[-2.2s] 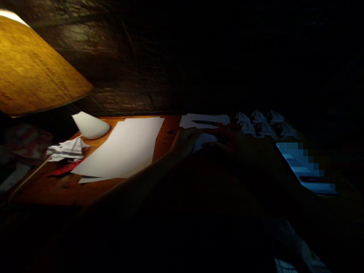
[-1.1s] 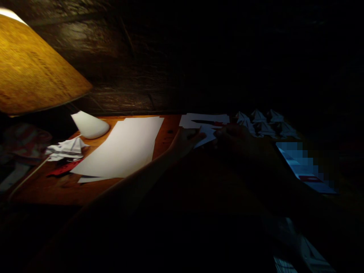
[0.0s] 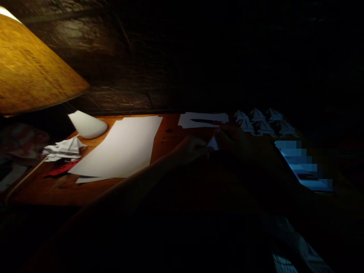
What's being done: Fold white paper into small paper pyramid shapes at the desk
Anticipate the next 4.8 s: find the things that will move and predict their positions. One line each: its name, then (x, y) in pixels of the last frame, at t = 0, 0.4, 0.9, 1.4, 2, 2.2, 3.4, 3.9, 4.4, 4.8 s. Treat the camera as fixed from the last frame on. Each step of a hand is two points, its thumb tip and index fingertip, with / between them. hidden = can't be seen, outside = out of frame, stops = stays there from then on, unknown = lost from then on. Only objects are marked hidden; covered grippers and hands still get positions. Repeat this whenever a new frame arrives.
small folded white paper: (213, 143) (213, 143) (208, 152) (231, 125) (216, 141) (215, 142) (212, 149) (212, 153) (210, 152) (217, 144)
left hand: (214, 149)/(207, 158) (215, 149)/(206, 157) (215, 146)/(206, 155) (209, 143)/(203, 158) (210, 145)/(207, 153) (209, 146)/(204, 154) (213, 150)/(206, 161) (212, 148)/(209, 154) (212, 148)/(203, 155) (211, 142)/(209, 151)
right hand: (213, 130)/(219, 140) (214, 130)/(220, 139) (208, 135)/(217, 145) (237, 110)/(240, 126) (218, 124)/(224, 137) (215, 126)/(223, 138) (208, 135)/(219, 145) (207, 140)/(215, 145) (207, 142)/(217, 146) (215, 132)/(228, 137)

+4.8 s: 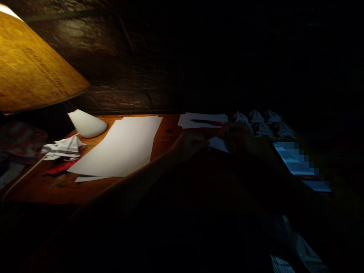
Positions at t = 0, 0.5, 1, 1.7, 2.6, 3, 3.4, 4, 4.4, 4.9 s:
small folded white paper: (217, 144) (212, 145) (205, 137) (204, 147) (201, 145) (200, 143) (201, 141) (202, 141) (202, 136) (204, 135)
left hand: (211, 142)/(208, 152) (211, 146)/(206, 149) (212, 142)/(207, 145) (209, 140)/(206, 147) (205, 135)/(200, 143) (203, 131)/(195, 141) (201, 129)/(193, 139) (204, 131)/(198, 139) (210, 143)/(205, 142) (211, 140)/(206, 141)
right hand: (215, 132)/(227, 138) (209, 135)/(220, 141) (207, 140)/(216, 145) (206, 144)/(218, 149) (207, 138)/(214, 146) (206, 135)/(215, 143) (208, 131)/(218, 141) (209, 131)/(221, 141) (209, 129)/(221, 140) (212, 128)/(221, 139)

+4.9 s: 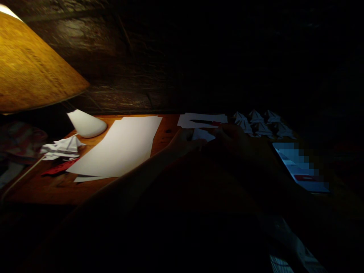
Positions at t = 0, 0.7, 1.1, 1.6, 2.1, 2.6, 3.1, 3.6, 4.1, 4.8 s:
small folded white paper: (203, 136) (208, 132) (209, 138) (209, 142) (213, 147) (213, 136) (212, 133) (208, 135) (207, 131) (210, 139)
left hand: (210, 140)/(205, 142) (208, 143)/(203, 145) (208, 147)/(205, 151) (209, 148)/(205, 153) (211, 148)/(202, 157) (205, 138)/(198, 152) (208, 139)/(205, 138) (203, 136)/(204, 135) (199, 133)/(197, 128) (197, 138)/(204, 138)
right hand: (211, 128)/(220, 140) (221, 120)/(223, 133) (210, 137)/(213, 138) (213, 135)/(217, 139) (211, 136)/(220, 140) (218, 125)/(224, 132) (211, 137)/(215, 125) (215, 135)/(219, 133) (215, 132)/(220, 123) (214, 131)/(215, 131)

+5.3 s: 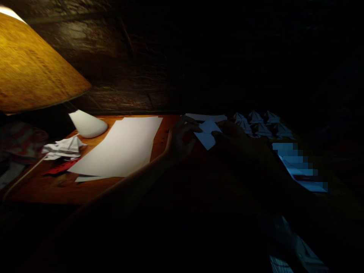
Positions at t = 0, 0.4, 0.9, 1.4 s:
small folded white paper: (207, 135) (206, 153) stops
left hand: (196, 135)/(202, 133) (204, 147)/(207, 146) (204, 154)/(210, 153) (200, 155)/(202, 156)
right hand: (210, 133)/(212, 129) (210, 145)/(203, 141) (215, 144)/(209, 145) (219, 147)/(214, 149)

